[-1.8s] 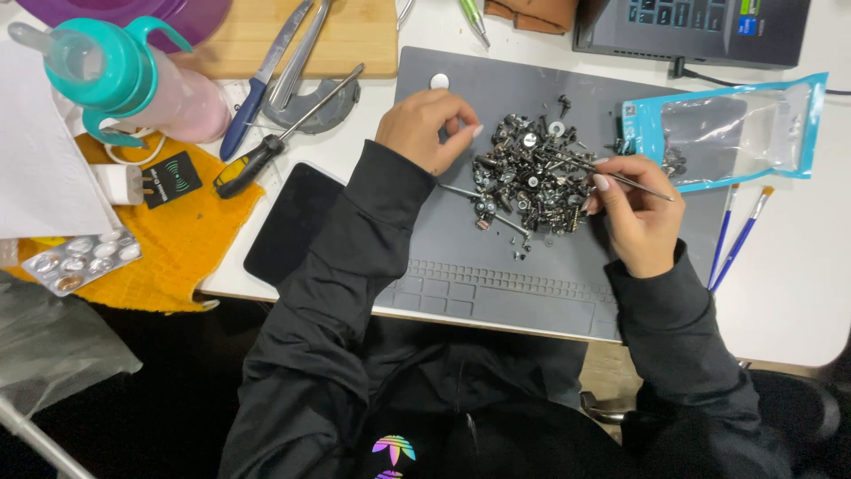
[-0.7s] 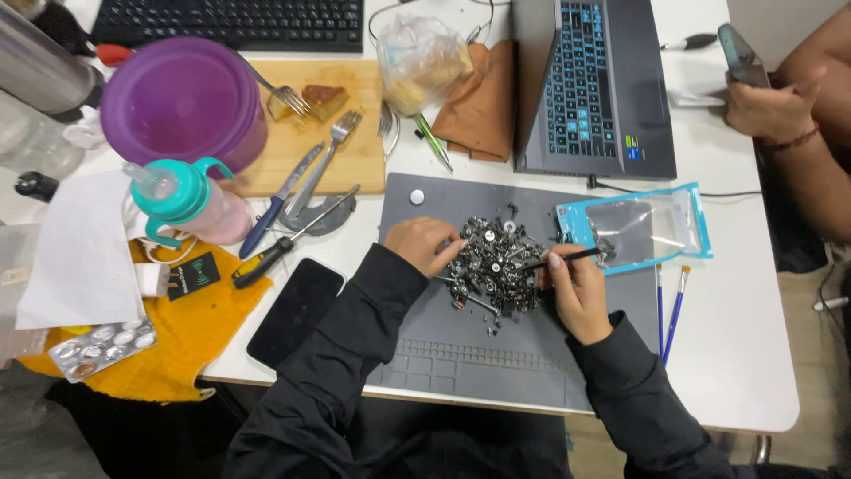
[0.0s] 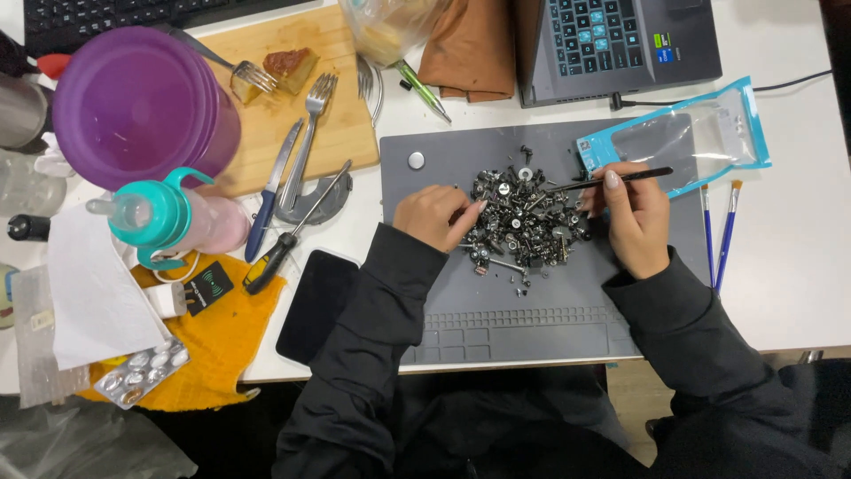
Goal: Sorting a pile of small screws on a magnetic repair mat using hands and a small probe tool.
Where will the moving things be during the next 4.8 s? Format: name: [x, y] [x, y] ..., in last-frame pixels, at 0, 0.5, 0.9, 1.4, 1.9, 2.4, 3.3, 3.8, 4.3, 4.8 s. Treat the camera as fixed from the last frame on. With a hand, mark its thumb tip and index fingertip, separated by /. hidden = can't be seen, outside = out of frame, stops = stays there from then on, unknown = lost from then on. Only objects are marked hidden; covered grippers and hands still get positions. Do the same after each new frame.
black tweezers: [609, 180] [590, 211] [597, 218] [606, 209] [570, 211] [517, 213] [525, 183] [453, 180] [448, 175] [559, 206]
thick black bolt: hidden hidden hidden hidden hidden hidden hidden [429, 215] [412, 208] [412, 208]
left hand: [482, 206]/[464, 215] [485, 213]/[472, 215] [495, 229]/[482, 222] [492, 220]/[483, 218] [475, 199]/[465, 203] [447, 183]/[438, 194] [472, 260]/[468, 254] [535, 283]/[541, 269] [534, 282]/[539, 274] [462, 230]/[466, 225]
right hand: [611, 177]/[595, 180] [583, 207]/[569, 211] [589, 216]/[577, 221] [599, 205]/[583, 214] [566, 213]/[552, 213] [516, 211]/[504, 208] [519, 177]/[518, 184] [448, 177]/[443, 184] [447, 169]/[442, 175] [545, 205]/[548, 208]

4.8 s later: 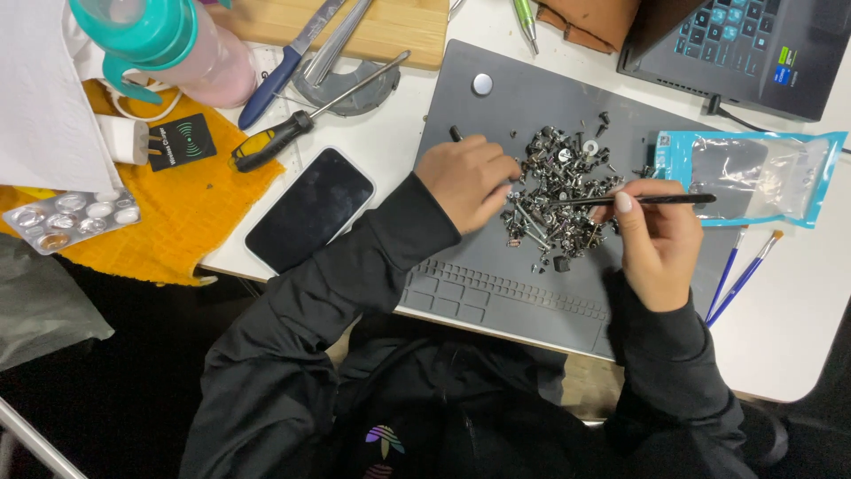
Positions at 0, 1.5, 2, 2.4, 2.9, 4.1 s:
black tweezers: [638, 200] [648, 227] [641, 225] [640, 228] [654, 224] [698, 216]
thick black bolt: hidden [502, 212] [499, 213] [456, 141] [453, 142] [445, 150]
left hand: [509, 186]/[514, 181] [518, 217]/[520, 208] [516, 214]/[525, 206] [465, 141]/[476, 133] [452, 150]/[457, 124] [567, 270]/[562, 251]
right hand: [623, 193]/[623, 197] [637, 224]/[632, 225] [623, 223]/[615, 222] [626, 226]/[620, 222] [638, 221]/[632, 219] [686, 205]/[679, 215]

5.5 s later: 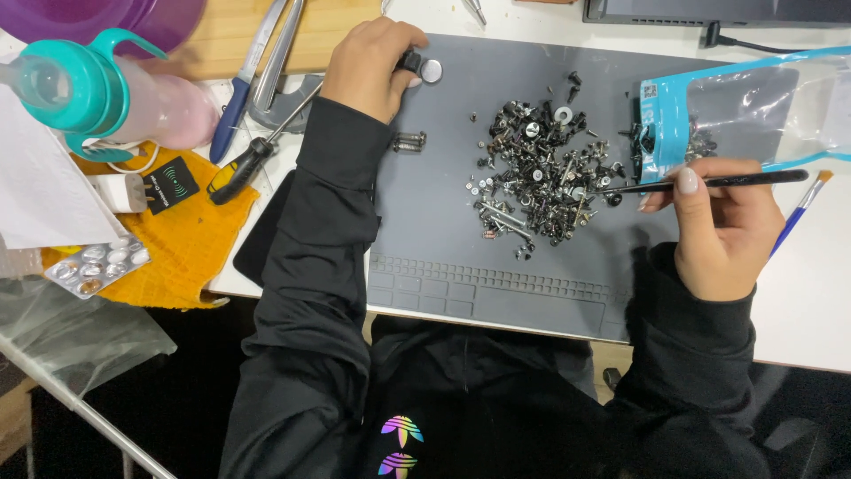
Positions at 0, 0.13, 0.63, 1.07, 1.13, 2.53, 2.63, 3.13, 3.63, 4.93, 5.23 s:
black tweezers: [702, 182] [702, 182] [691, 183] [694, 184] [694, 183] [645, 190] [647, 190] [679, 191] [674, 185] [713, 191] [676, 187]
long silver screw: [503, 214] [503, 214] [503, 214] [503, 214] [503, 214] [513, 220] [511, 221] [457, 178] [416, 234] stops
long silver screw: [509, 226] [509, 226] [509, 226] [509, 226] [509, 226] [509, 226] [509, 226] [509, 226] [509, 226] [454, 189] [413, 216]
left hand: [409, 78]/[419, 47] [410, 73]/[422, 49] [439, 73]/[433, 59] [478, 92]/[469, 76] [505, 115]/[497, 102] [499, 217]/[487, 207] [501, 208]/[487, 206] [440, 181]/[445, 175] [407, 235]/[406, 227] [457, 191]/[440, 195] [412, 218]/[401, 220]
right hand: [685, 168]/[684, 180] [685, 169]/[682, 178] [675, 170]/[670, 180] [676, 169]/[673, 179] [677, 167]/[674, 177] [633, 180]/[631, 188] [636, 180]/[633, 189] [664, 177]/[660, 186] [661, 169]/[662, 178] [715, 171]/[713, 181] [704, 174]/[696, 182]

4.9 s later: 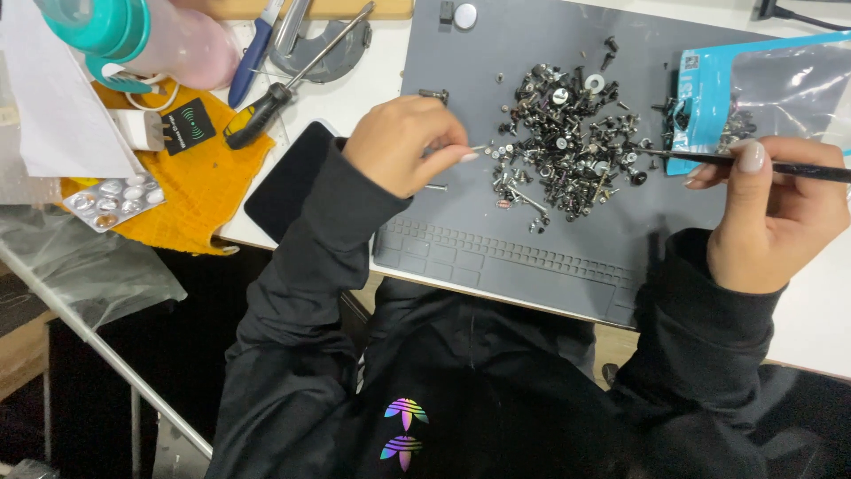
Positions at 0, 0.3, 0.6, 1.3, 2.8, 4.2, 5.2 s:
black tweezers: [747, 164] [706, 162] [708, 163] [712, 162] [729, 166] [760, 171] [771, 171]
long silver screw: [433, 188] [433, 188] [433, 188] [420, 169] [426, 166] stops
long silver screw: [471, 149] [427, 176] [421, 188] [417, 165] stops
long thin silver screw: [527, 200] [527, 200] [527, 200] [527, 200] [423, 155] stops
left hand: [474, 150]/[456, 153] [426, 177]/[414, 179] [429, 203]/[419, 178] [421, 172]/[408, 164] [440, 167]/[423, 151] [570, 118]/[564, 120] [569, 159]/[585, 174]
right hand: [753, 141]/[748, 154] [739, 147]/[729, 157] [739, 147]/[727, 157] [739, 146]/[728, 160] [727, 142]/[721, 158] [739, 148]/[732, 158] [752, 147]/[742, 159]

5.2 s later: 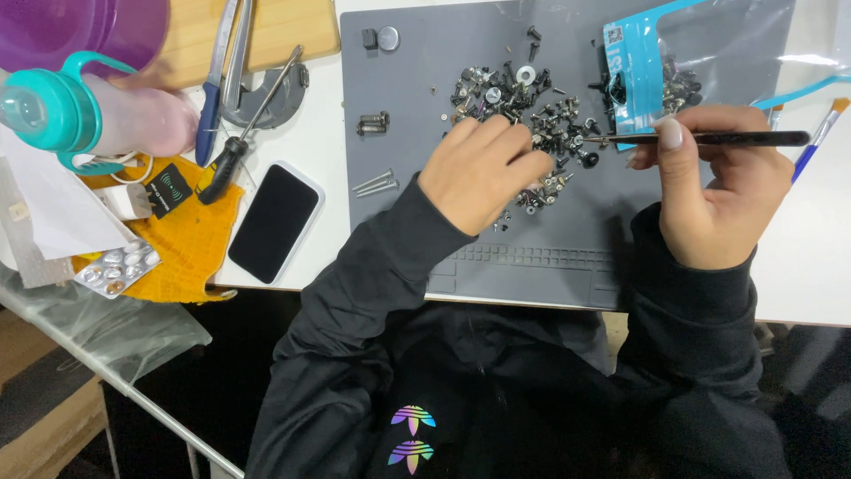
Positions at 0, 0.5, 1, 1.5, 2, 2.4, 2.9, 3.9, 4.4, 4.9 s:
black tweezers: [697, 138] [681, 146] [668, 142] [673, 140] [677, 137] [667, 122] [642, 122] [652, 80] [657, 87] [574, 31]
long silver screw: [376, 189] [376, 189] [376, 189] [389, 201] [375, 182] stops
left hand: [510, 158]/[527, 171] [377, 174]/[373, 176] [401, 200]/[374, 160] [406, 206]/[380, 167] [398, 192]/[378, 168] [487, 184]/[484, 160] [509, 205]/[515, 169] [537, 192]/[504, 98] [530, 185]/[509, 111] [533, 190]/[512, 115]
right hand: [669, 119]/[669, 131] [657, 125]/[660, 134] [660, 121]/[663, 132] [655, 117]/[661, 129] [653, 117]/[654, 130] [650, 106]/[646, 116] [624, 111]/[629, 122] [655, 75]/[650, 68] [663, 79]/[656, 81] [584, 52]/[583, 21]

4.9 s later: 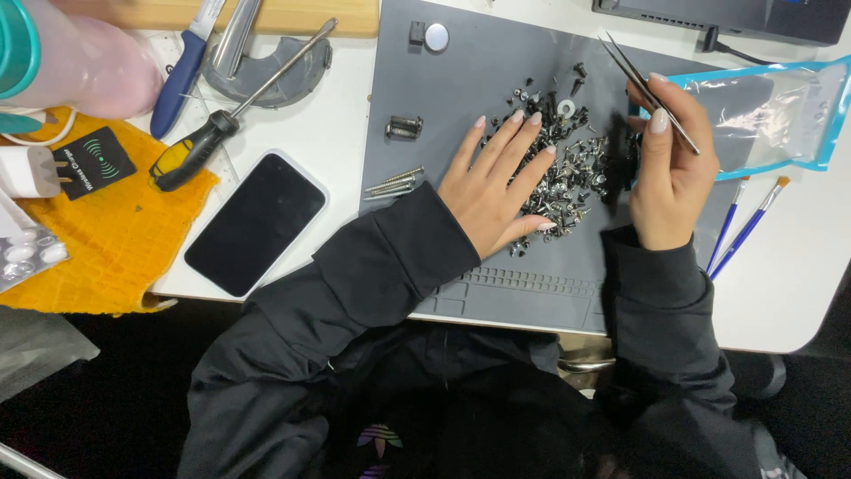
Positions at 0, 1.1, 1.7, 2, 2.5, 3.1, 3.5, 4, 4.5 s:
black tweezers: [649, 93] [664, 123] [659, 147] [690, 162] [675, 176] [632, 172] [625, 158] [625, 187] [640, 182]
left hand: [550, 225]/[550, 152] [545, 222]/[547, 156] [545, 225]/[544, 142] [548, 233]/[556, 155] [508, 201]/[532, 193] [522, 208]/[529, 222] [518, 206]/[526, 212] [472, 198]/[482, 210] [482, 193]/[504, 209]
right hand: [660, 116]/[655, 85] [688, 118]/[639, 122] [693, 134]/[660, 141] [712, 145]/[679, 155] [701, 159]/[668, 169] [652, 164]/[621, 164] [648, 157]/[619, 150] [647, 168]/[617, 186] [664, 164]/[633, 174]

